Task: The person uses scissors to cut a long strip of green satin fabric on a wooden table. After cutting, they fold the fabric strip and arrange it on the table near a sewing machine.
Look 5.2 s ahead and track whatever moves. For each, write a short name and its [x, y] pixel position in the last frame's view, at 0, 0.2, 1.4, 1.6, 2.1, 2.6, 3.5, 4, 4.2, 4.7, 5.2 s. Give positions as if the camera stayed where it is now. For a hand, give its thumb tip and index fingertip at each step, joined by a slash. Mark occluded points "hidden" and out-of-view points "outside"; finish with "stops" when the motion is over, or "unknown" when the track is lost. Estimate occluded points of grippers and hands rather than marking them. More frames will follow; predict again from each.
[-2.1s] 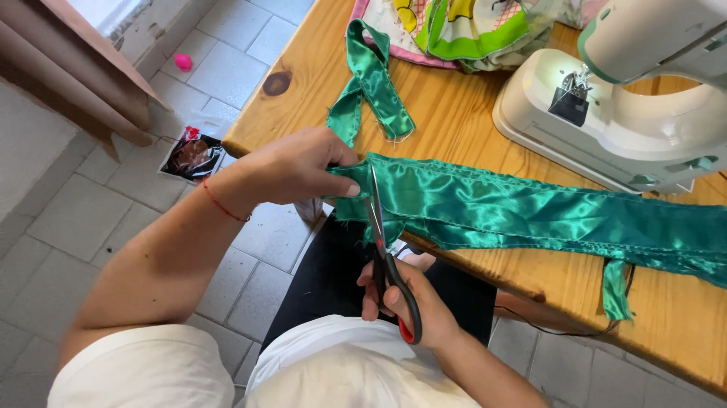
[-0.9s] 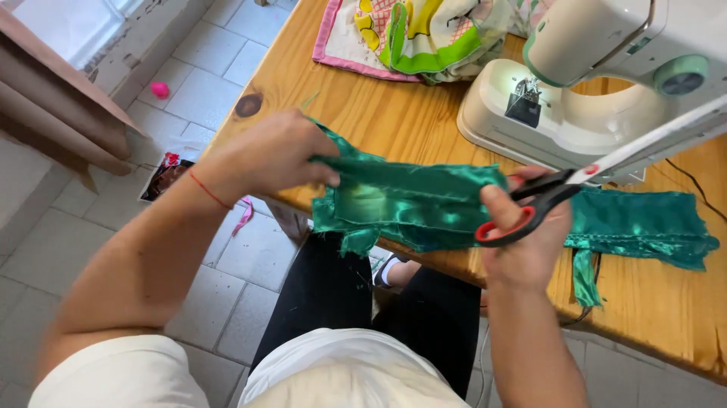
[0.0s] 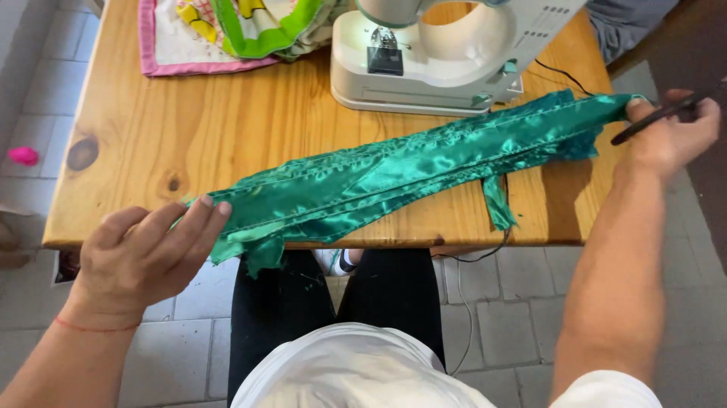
red and black scissors: [693, 101] [667, 94] [549, 59] [548, 73] stops
narrow green satin strip: [415, 162] [406, 173] [323, 123] [313, 119] [313, 119] [347, 130] [366, 113] [402, 144] [345, 189] [338, 184] [330, 176]
left hand: [214, 207]/[222, 208] [218, 212]/[224, 213] [183, 145]/[229, 110] [185, 128]/[224, 97] [242, 144]/[273, 109] [263, 145]/[285, 99] [250, 101]/[259, 51] [308, 160]/[259, 148] [176, 186]/[153, 200] [119, 168]/[135, 164] [93, 150]/[118, 145]
right hand: [635, 98]/[672, 97] [606, 110]/[640, 103] [543, 59]/[563, 63] [552, 36]/[565, 32] [446, 199]/[441, 183] [582, 154]/[564, 142] [553, 112]/[557, 102] [590, 129]/[639, 110] [533, 183]/[560, 164] [520, 187]/[542, 163] [505, 160]/[509, 154]

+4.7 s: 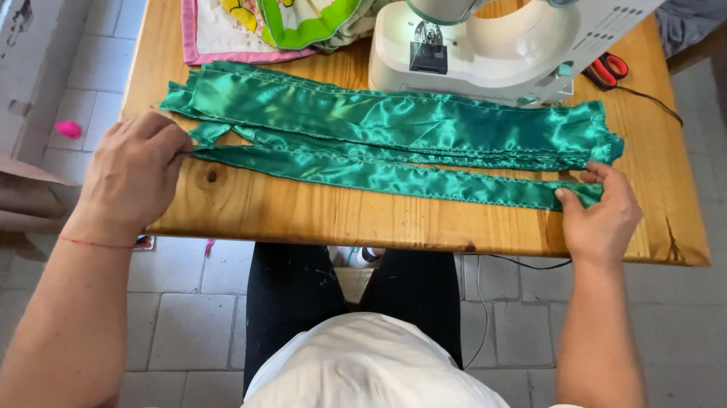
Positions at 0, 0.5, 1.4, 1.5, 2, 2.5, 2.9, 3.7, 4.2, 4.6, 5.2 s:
wide green satin strip: [392, 119] [392, 119] [391, 107] [392, 107] [391, 100] [393, 98] [389, 97] [380, 96] [372, 101] [377, 102] [314, 35]
left hand: [174, 152]/[188, 148] [153, 135]/[174, 130] [270, 118]/[270, 117] [269, 117]/[271, 112] [261, 90]/[265, 91] [267, 83]/[267, 75] [210, 81]/[215, 81] [188, 56]/[174, 64] [194, 72]/[186, 61] [270, 78]/[258, 30] outside
right hand: [564, 190]/[591, 167] [551, 161]/[556, 156] [498, 150]/[498, 137] [498, 153]/[497, 139] [517, 122]/[516, 119] [511, 121]/[527, 121] [569, 127]/[567, 125] [575, 118]/[588, 119] [546, 124]/[554, 115] [554, 109]/[553, 116] [462, 141]/[463, 101]

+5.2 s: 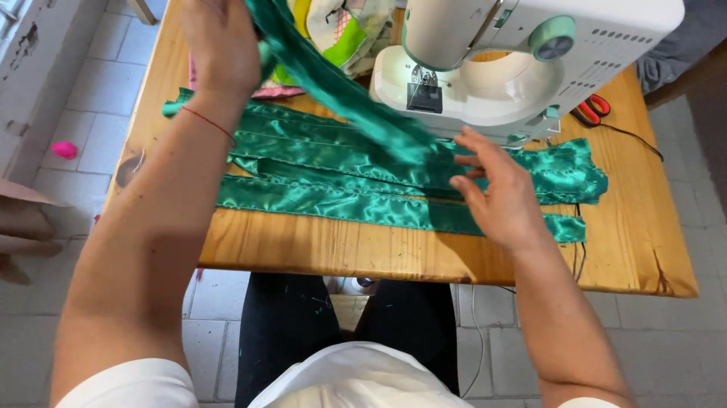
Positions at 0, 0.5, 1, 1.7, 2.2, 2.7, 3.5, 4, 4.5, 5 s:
wide green satin strip: [318, 79] [317, 53] [311, 60] [311, 60] [311, 60] [311, 60] [311, 60] [311, 60] [311, 60] [305, 37]
wide green satin strip: [381, 155] [381, 155] [399, 151] [407, 143] [395, 164] [397, 165] [385, 160] [385, 153] [370, 159] [399, 166]
left hand: [247, 16]/[253, 17] [300, 81]/[320, 51] [354, 133]/[350, 139] [266, 110]/[276, 135] [232, 156]/[252, 149] [171, 149]/[196, 153] [274, 157]/[268, 162] [243, 147]/[267, 144] [217, 131]/[241, 120] [314, 68]/[303, 71]
right hand: [458, 180]/[459, 143] [446, 181]/[446, 177] [469, 182]/[468, 178] [596, 180]/[574, 172] [546, 200]/[534, 191] [611, 209]/[583, 201] [509, 197]/[506, 185] [538, 183]/[527, 166] [576, 188]/[555, 175] [463, 172]/[447, 168]

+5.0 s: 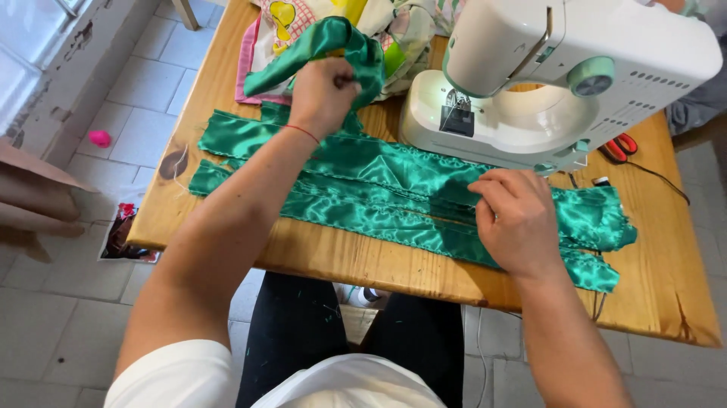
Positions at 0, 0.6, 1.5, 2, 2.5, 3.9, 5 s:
wide green satin strip: [346, 54] [409, 225] [382, 214] [364, 137] [361, 161] [449, 163] [323, 84]
left hand: [351, 83]/[341, 85] [412, 187]/[419, 192] [217, 164]/[205, 173] unknown
right hand: [488, 194]/[473, 188] [440, 220]/[435, 210] [583, 248]/[583, 249] [599, 193]/[608, 198] [543, 196]/[555, 218] unknown

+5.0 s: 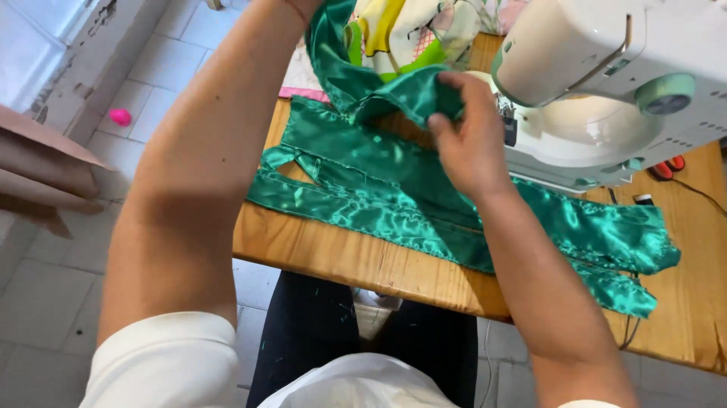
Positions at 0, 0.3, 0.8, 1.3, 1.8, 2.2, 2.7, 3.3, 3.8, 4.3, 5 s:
wide green satin strip: [420, 170] [420, 170] [458, 180] [459, 179] [466, 180] [465, 179] [466, 171] [477, 176] [370, 147] [389, 70] [405, 83]
wide green satin strip: hidden hidden hidden hidden hidden hidden hidden hidden hidden [390, 153] [457, 181]
left hand: [329, 25]/outside [332, 69]/[359, 16] [300, 127]/[289, 122] [290, 111]/[295, 109] [388, 175]/[391, 168] [392, 173]/[382, 170] [396, 162]/[383, 159] [334, 135]/[345, 137] outside [381, 43]/[378, 17] [389, 151]/[381, 149]
right hand: [437, 118]/[442, 76] [506, 194]/[505, 171] [593, 225]/[596, 220] [568, 205]/[575, 192] [520, 221]/[516, 218] [519, 211]/[516, 211] [532, 194]/[524, 196] [600, 232]/[591, 218] [545, 221]/[550, 211] [439, 148]/[446, 132] [514, 219]/[517, 208]

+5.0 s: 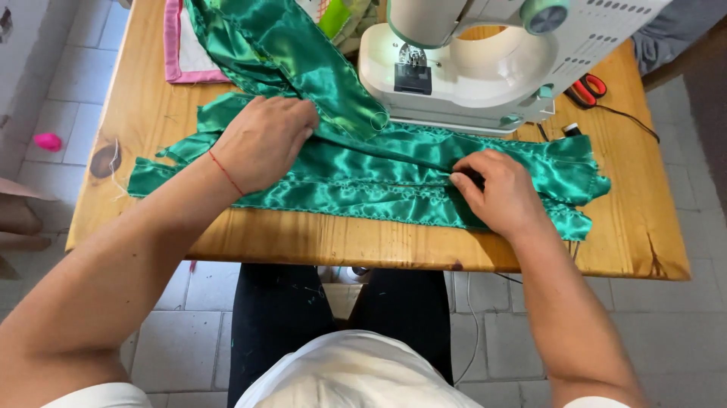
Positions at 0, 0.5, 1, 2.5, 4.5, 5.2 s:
wide green satin strip: [392, 150] [386, 136] [230, 157] [292, 38] stops
green satin strip: [381, 172] [381, 172] [381, 172] [383, 168] [336, 203] [362, 211]
left hand: [313, 131]/[306, 130] [275, 105]/[271, 97] [53, 76]/[66, 79] [302, 154]/[295, 138] unknown
right hand: [455, 178]/[456, 167] [543, 155]/[546, 145] [420, 199]/[415, 194] [474, 173]/[475, 154] [551, 210]/[566, 196] [555, 204]/[567, 196]

